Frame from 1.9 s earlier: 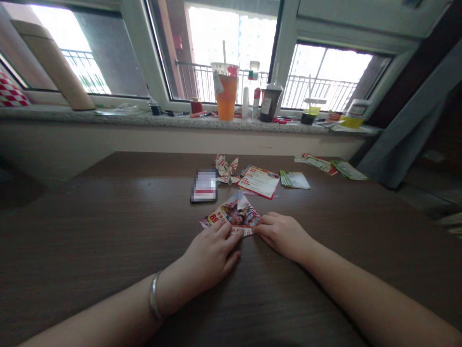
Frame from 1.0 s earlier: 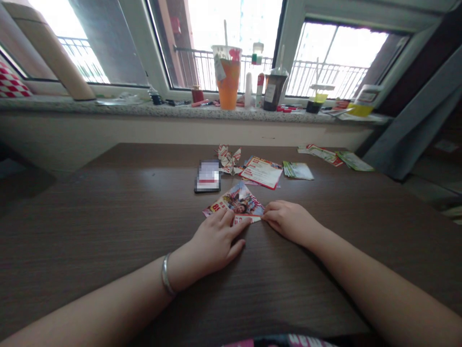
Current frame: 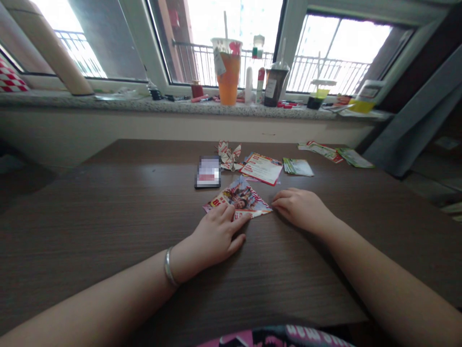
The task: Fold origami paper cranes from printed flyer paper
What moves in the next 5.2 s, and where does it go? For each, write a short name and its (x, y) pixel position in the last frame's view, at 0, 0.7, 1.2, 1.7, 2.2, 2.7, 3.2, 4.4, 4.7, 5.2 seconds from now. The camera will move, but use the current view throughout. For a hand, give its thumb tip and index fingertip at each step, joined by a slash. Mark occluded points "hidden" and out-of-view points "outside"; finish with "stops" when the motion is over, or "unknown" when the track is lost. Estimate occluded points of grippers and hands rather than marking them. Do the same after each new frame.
colorful creased flyer sheet with a yellow price label: (238, 200) (239, 201) (238, 201) (240, 203) (240, 205) (240, 206) (240, 207) (244, 205) (245, 208) (243, 211)
left hand: (245, 236)/(251, 215) (251, 239)/(257, 221) (253, 234)/(259, 219) (239, 232)/(246, 229) (226, 232)/(236, 233) (215, 232)/(229, 239) unknown
right hand: (276, 208)/(272, 210) (263, 221)/(263, 223) (263, 221)/(263, 223) (265, 222)/(269, 223) (264, 223)/(267, 224) (265, 222)/(266, 224) (266, 221)/(269, 224) (267, 210)/(270, 206) (276, 209)/(274, 203) (278, 206)/(272, 200)

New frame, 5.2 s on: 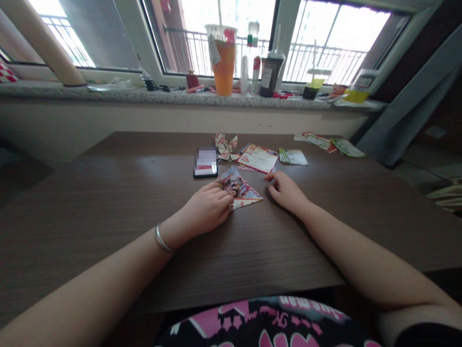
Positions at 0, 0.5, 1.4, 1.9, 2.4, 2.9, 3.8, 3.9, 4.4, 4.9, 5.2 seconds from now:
colorful creased flyer sheet with a yellow price label: (238, 190) (249, 200) (245, 200) (250, 198) (254, 198) (260, 195) (268, 192) stops
left hand: (231, 208)/(234, 206) (235, 210)/(242, 214) (242, 225)/(238, 204) (239, 217)/(244, 196) (242, 214)/(248, 202) (247, 226)/(250, 197) (249, 230)/(258, 204) (249, 230)/(259, 205) (248, 230)/(261, 206) (247, 226)/(257, 211) (248, 227)/(255, 214)
right hand: (270, 187)/(264, 182) (262, 191)/(253, 181) (257, 215)/(255, 200) (265, 219)/(252, 211) (261, 213)/(261, 215) (269, 195)/(268, 199) (276, 188)/(279, 192) (277, 188)/(280, 192) (267, 193)/(265, 188) (260, 202)/(261, 203) (258, 203)/(260, 201)

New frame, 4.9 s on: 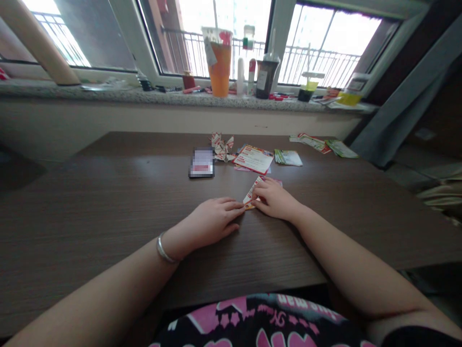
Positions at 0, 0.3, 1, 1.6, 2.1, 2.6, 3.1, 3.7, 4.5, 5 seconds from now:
colorful creased flyer sheet with a yellow price label: (258, 192) (257, 193) (257, 193) (256, 192) (255, 193) (254, 193) (252, 195) (245, 193) stops
left hand: (238, 226)/(249, 210) (239, 227)/(247, 213) (238, 224)/(246, 213) (241, 218)/(247, 213) (236, 218)/(241, 214) (230, 217)/(234, 218) (235, 215)/(242, 216) (238, 222)/(240, 222) stops
right hand: (252, 202)/(254, 203) (250, 203)/(253, 201) (251, 201)/(253, 200) (250, 201)/(252, 200) (250, 201)/(252, 200) (250, 202)/(253, 201) (247, 207)/(248, 205) (244, 206)/(249, 202) (245, 210)/(250, 203) (244, 214)/(249, 200)

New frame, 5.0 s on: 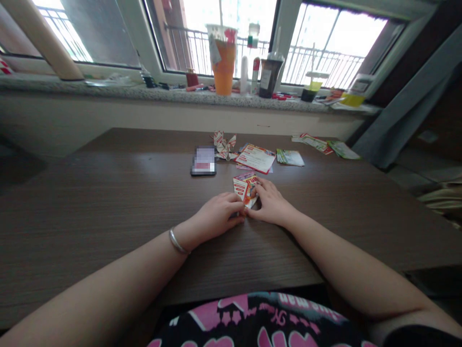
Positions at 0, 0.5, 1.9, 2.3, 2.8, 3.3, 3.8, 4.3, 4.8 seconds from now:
colorful creased flyer sheet with a yellow price label: (247, 190) (247, 190) (249, 191) (249, 191) (248, 192) (243, 199) stops
left hand: (244, 220)/(245, 217) (243, 220)/(243, 218) (243, 220)/(249, 219) (243, 220)/(246, 222) (241, 221)/(245, 222) (237, 215)/(249, 196) (239, 223)/(242, 198) (238, 224)/(244, 198) (234, 212)/(238, 200)
right hand: (246, 212)/(252, 198) (249, 204)/(255, 192) (266, 187)/(265, 188) (268, 185)/(267, 186) (262, 187)/(256, 186) (252, 202)/(246, 186) (253, 202)/(245, 185) (263, 183)/(258, 178) (261, 197)/(252, 188)

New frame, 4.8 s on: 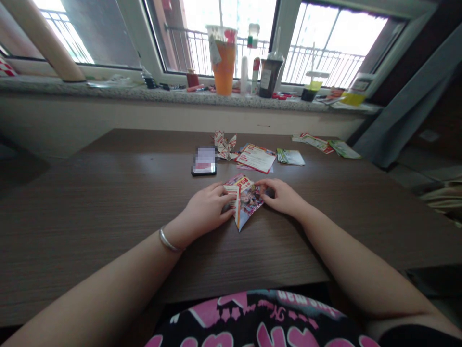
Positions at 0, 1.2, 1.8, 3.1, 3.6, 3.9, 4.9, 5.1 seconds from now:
colorful creased flyer sheet with a yellow price label: (244, 199) (242, 192) (240, 194) (236, 196) (239, 195) (239, 189) stops
left hand: (236, 211)/(239, 199) (233, 208)/(237, 205) (228, 204)/(228, 196) (216, 198)/(218, 192) (212, 198)/(216, 195) (211, 198)/(215, 196) (223, 196)/(208, 201) (222, 197)/(208, 201)
right hand: (263, 196)/(253, 187) (255, 202)/(249, 191) (259, 203)/(246, 192) (256, 204)/(250, 201) (262, 199)/(261, 200) (263, 198)/(262, 200) (260, 198)/(264, 194) (261, 197)/(264, 194)

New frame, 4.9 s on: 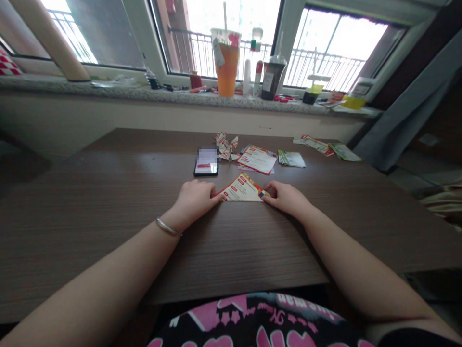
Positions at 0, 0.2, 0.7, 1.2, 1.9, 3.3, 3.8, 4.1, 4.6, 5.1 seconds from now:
left hand: (226, 195)/(211, 199) (224, 195)/(210, 199) (225, 193)/(223, 190) (231, 198)/(237, 201) (233, 209)/(238, 213) (238, 204)/(236, 210) (234, 202)/(228, 208) (233, 202)/(228, 205) (232, 200)/(228, 203) (231, 198)/(226, 202)
right hand: (262, 198)/(265, 193) (263, 196)/(265, 193) (266, 194)/(262, 187) (260, 202)/(257, 202) (255, 209)/(252, 209) (252, 207)/(248, 207) (254, 203)/(250, 205) stops

